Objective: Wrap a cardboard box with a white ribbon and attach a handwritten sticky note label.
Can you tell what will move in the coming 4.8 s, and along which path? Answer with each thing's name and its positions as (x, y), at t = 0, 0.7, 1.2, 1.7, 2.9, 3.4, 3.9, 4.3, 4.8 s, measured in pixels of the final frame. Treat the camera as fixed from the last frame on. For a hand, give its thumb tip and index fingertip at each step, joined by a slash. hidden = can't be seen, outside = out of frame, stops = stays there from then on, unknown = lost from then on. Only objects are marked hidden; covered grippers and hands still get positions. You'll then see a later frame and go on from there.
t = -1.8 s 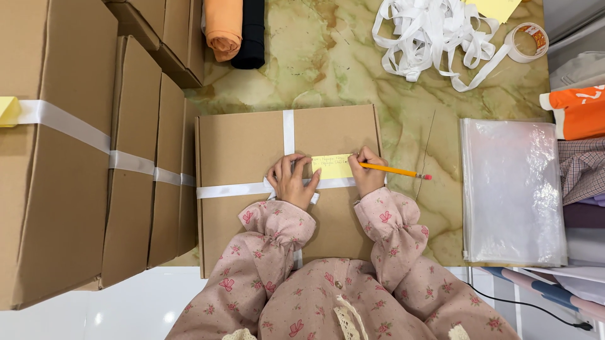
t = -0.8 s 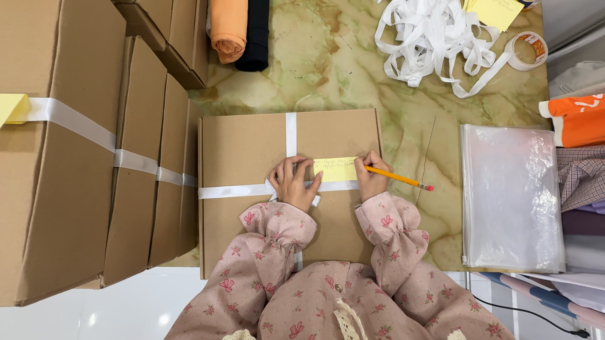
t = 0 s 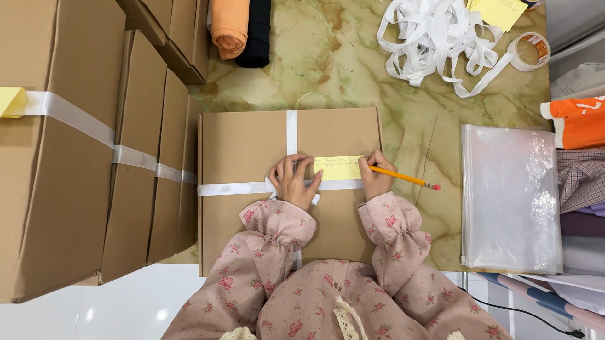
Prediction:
yellow pencil: (404, 178) (403, 180) (406, 183) (439, 177) (468, 112) stops
handwritten yellow sticky note: (337, 168) (338, 168) (339, 167) (341, 168) (334, 154) (337, 180) (344, 158) (332, 149) (331, 170)
left hand: (321, 173)/(313, 164) (321, 173)/(312, 164) (321, 174)/(312, 165) (331, 179)/(321, 154) (318, 157)/(309, 154) (330, 174)/(325, 170) (316, 172)/(306, 173) (313, 178)/(308, 178) (307, 178)/(306, 176)
right hand: (365, 156)/(370, 168) (368, 156)/(370, 168) (371, 157)/(374, 166) (447, 145)/(455, 141) (457, 137)/(465, 123) (337, 181)/(334, 175) (352, 152)/(351, 145) (338, 140)/(340, 132) (328, 169)/(323, 156)

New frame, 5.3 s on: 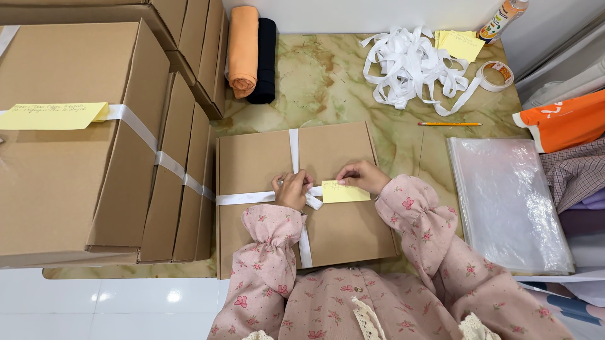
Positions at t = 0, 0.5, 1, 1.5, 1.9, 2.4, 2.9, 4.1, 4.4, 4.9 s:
handwritten yellow sticky note: (345, 192) (345, 194) (345, 192) (352, 191) (350, 192) (350, 192) (350, 189) (570, 141) (415, 115) outside
cardboard box tied with white ribbon: (300, 195) (299, 195) (299, 195) (299, 193) (296, 196) (296, 196) (297, 195) (417, 122) (206, 121) outside
left hand: (311, 185)/(310, 182) (311, 185)/(312, 183) (334, 191)/(334, 187) (344, 208)/(342, 195) (344, 211)/(338, 200) (342, 210)/(336, 200) (270, 212)/(262, 201) (183, 246)/(55, 214) outside unknown
right hand: (339, 184)/(336, 179) (342, 185)/(342, 182) (345, 183)/(346, 176) (357, 210)/(358, 195) (363, 207)/(364, 194) (365, 206)/(365, 195) (386, 192)/(381, 197) (567, 203)/(528, 163) (462, 185)/(433, 145) (124, 188)/(171, 143)

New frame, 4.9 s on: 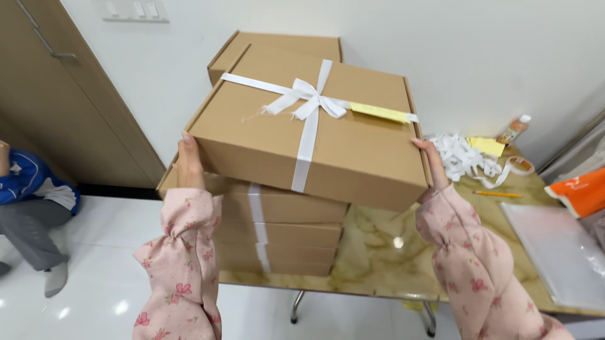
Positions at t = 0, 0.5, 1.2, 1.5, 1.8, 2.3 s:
handwritten yellow sticky note: (380, 112) (319, 112) (313, 114) stops
cardboard box tied with white ribbon: (308, 125) (262, 131) (255, 128) stops
left hand: (184, 137)/(199, 141) (152, 154)/(165, 160) (150, 159)/(163, 158) (150, 157)/(161, 153) (148, 157)/(159, 154) (157, 154)/(151, 149)
right hand: (415, 143)/(403, 142) (357, 131)/(352, 136) (351, 132)/(345, 137) (346, 126)/(340, 134) (348, 127)/(343, 133) (359, 134)/(337, 137)

